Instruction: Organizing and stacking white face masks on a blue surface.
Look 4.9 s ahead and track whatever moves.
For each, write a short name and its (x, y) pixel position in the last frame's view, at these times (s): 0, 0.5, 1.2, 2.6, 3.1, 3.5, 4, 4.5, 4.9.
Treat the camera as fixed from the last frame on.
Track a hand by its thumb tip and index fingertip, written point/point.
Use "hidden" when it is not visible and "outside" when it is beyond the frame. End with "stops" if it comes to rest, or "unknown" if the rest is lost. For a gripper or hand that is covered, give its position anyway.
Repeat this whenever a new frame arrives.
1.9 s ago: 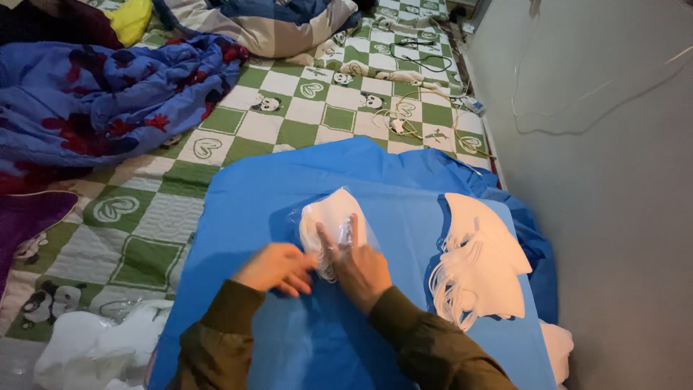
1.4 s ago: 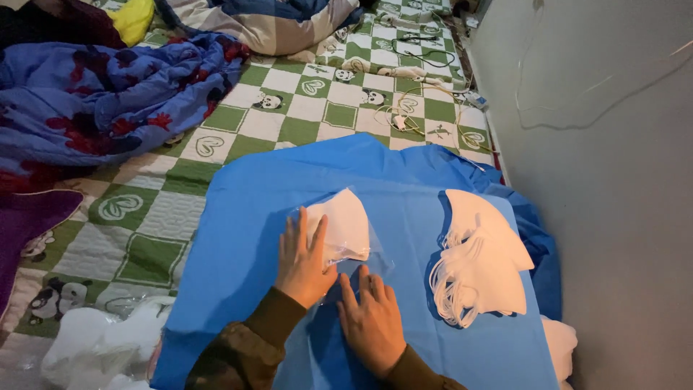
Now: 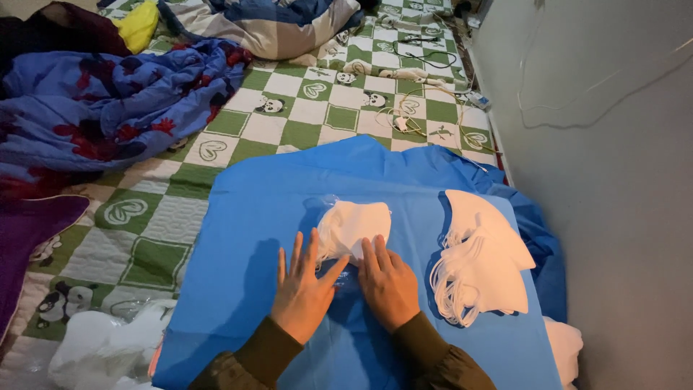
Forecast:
white masks in clear plastic bag: (354, 231) (356, 231) (354, 230) (355, 241) (353, 240) (354, 245) hidden hidden hidden
stack of white face masks: (485, 278) (485, 278) (485, 278) (485, 278) (485, 278) (485, 278) (485, 278) (478, 266) (460, 287)
left hand: (331, 285)/(345, 254) (352, 284)/(348, 262) (354, 272)/(325, 226) (336, 304)/(334, 266) (324, 258)/(315, 264) (324, 264)/(320, 238) unknown
right hand: (360, 261)/(363, 240) (369, 256)/(369, 240) (358, 252)/(358, 246) (384, 297)/(385, 296) (388, 272)/(389, 272) (382, 280)/(385, 274) (522, 290)/(534, 272) (480, 276)/(505, 262) (472, 302)/(484, 283)

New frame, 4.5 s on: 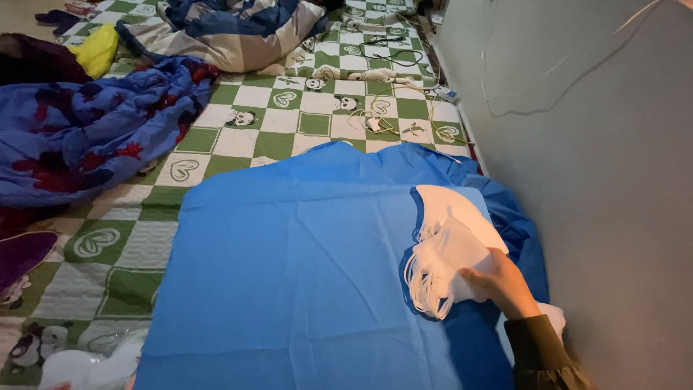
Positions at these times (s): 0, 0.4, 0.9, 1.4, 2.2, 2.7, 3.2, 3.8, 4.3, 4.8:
stack of white face masks: (453, 260) (432, 284) (415, 312) (467, 246) (470, 241) (483, 247) (458, 311) (443, 314) (448, 291) (460, 275)
left hand: (83, 364)/(76, 337) (235, 316)/(238, 277) (412, 322)/(412, 296) (398, 283)/(390, 249) (379, 280)/(384, 265) (394, 282)/(385, 250) (467, 342)/(457, 294) (458, 335)/(462, 300) (415, 302)/(415, 273) (383, 293)/(376, 267)
right hand: (458, 269)/(482, 252) (450, 296)/(460, 275) (415, 330)/(430, 284) (491, 249)/(486, 245) (489, 240)/(494, 237) (516, 266)/(523, 251) (460, 338)/(487, 286) (451, 332)/(472, 290) (472, 308)/(473, 281) (569, 317)/(581, 302)

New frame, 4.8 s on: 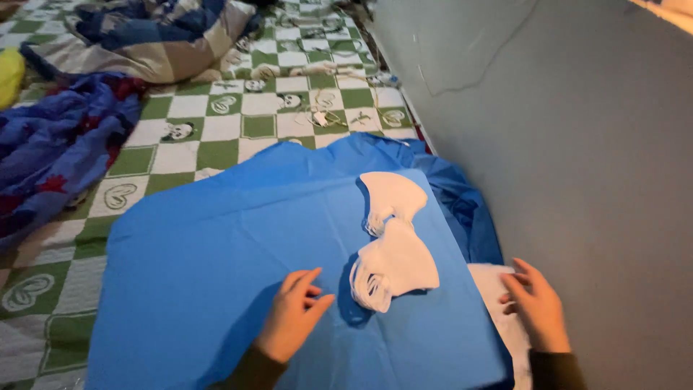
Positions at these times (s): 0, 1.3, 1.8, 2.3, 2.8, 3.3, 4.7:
stack of white face masks: hidden (509, 349) (509, 349) (509, 339) (523, 348) (559, 356) (385, 327)
left hand: (330, 297)/(321, 271) (302, 310)/(305, 291) (302, 311)/(305, 292) (304, 309)/(307, 290) (304, 311)/(306, 292) (313, 310)/(316, 288) (364, 356)/(349, 323)
right hand: (503, 278)/(512, 261) (520, 352)/(539, 351) (493, 337)/(520, 324) (492, 337)/(506, 322) (516, 347)/(529, 337) (565, 357)/(572, 340) (403, 338)/(393, 313)

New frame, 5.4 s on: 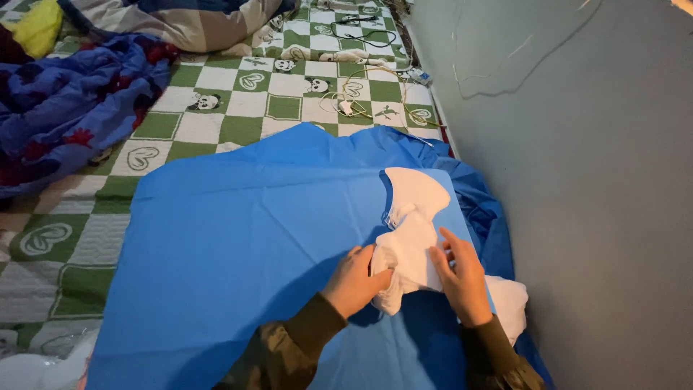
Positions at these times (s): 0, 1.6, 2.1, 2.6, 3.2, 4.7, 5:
stack of white face masks: hidden hidden hidden hidden (461, 380) (392, 342) (392, 359)
left hand: (390, 274)/(376, 274) (334, 266)/(334, 252) (335, 266)/(335, 253) (334, 267)/(332, 241) (457, 353)/(470, 309) (386, 388)/(390, 364) outside/(368, 334)

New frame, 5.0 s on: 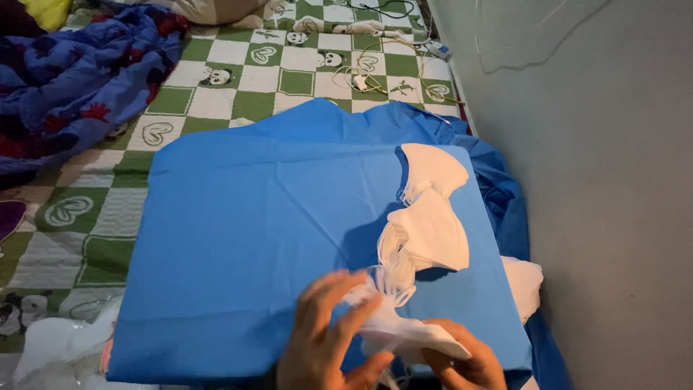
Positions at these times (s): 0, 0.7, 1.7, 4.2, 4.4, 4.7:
stack of white face masks: (406, 330) (412, 295) (395, 297) (416, 243) stops
single white face mask: hidden hidden hidden hidden (662, 308) (348, 258)
left hand: (394, 360)/(383, 304) (401, 304)/(413, 281) (384, 328)/(385, 267) (314, 291)/(319, 272) (315, 291)/(318, 267) (304, 261)/(299, 230)
right hand: (430, 352)/(419, 326) (413, 313)/(437, 268) (413, 319)/(430, 284) unknown

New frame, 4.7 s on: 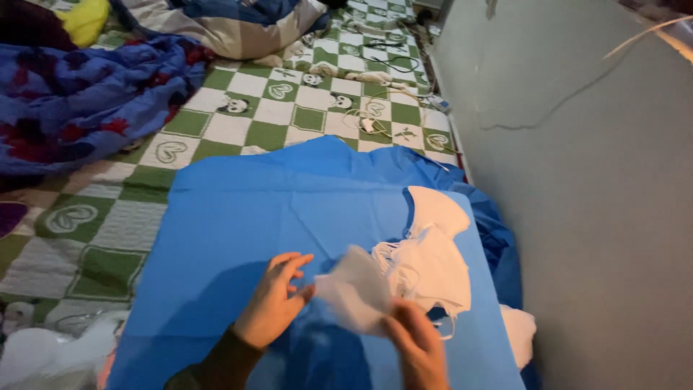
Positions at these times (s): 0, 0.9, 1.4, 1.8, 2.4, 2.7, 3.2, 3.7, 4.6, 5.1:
single white face mask: (355, 289) (261, 248) (297, 245) (301, 246) (301, 246) (301, 246) (301, 246) (301, 246) (301, 246) hidden
single white face mask: hidden hidden hidden hidden (464, 259) (464, 259) (463, 259) (465, 260) (359, 253) (332, 250)
left hand: (312, 289)/(310, 258) (308, 264)/(308, 229) (286, 249)/(288, 231) (291, 249)/(289, 233) (282, 242)/(284, 230) (282, 242)/(284, 230) (283, 242)/(284, 230) (284, 244)/(285, 230) (309, 272)/(312, 224) (290, 250)/(295, 237)
right hand: (396, 320)/(394, 304) (363, 270)/(371, 245) (353, 267)/(349, 254) (359, 289)/(361, 262) (471, 268)/(487, 252) (468, 271)/(487, 248) (468, 279)/(488, 253) (471, 277)/(492, 257) (394, 265)/(395, 248) (358, 252)/(357, 230)

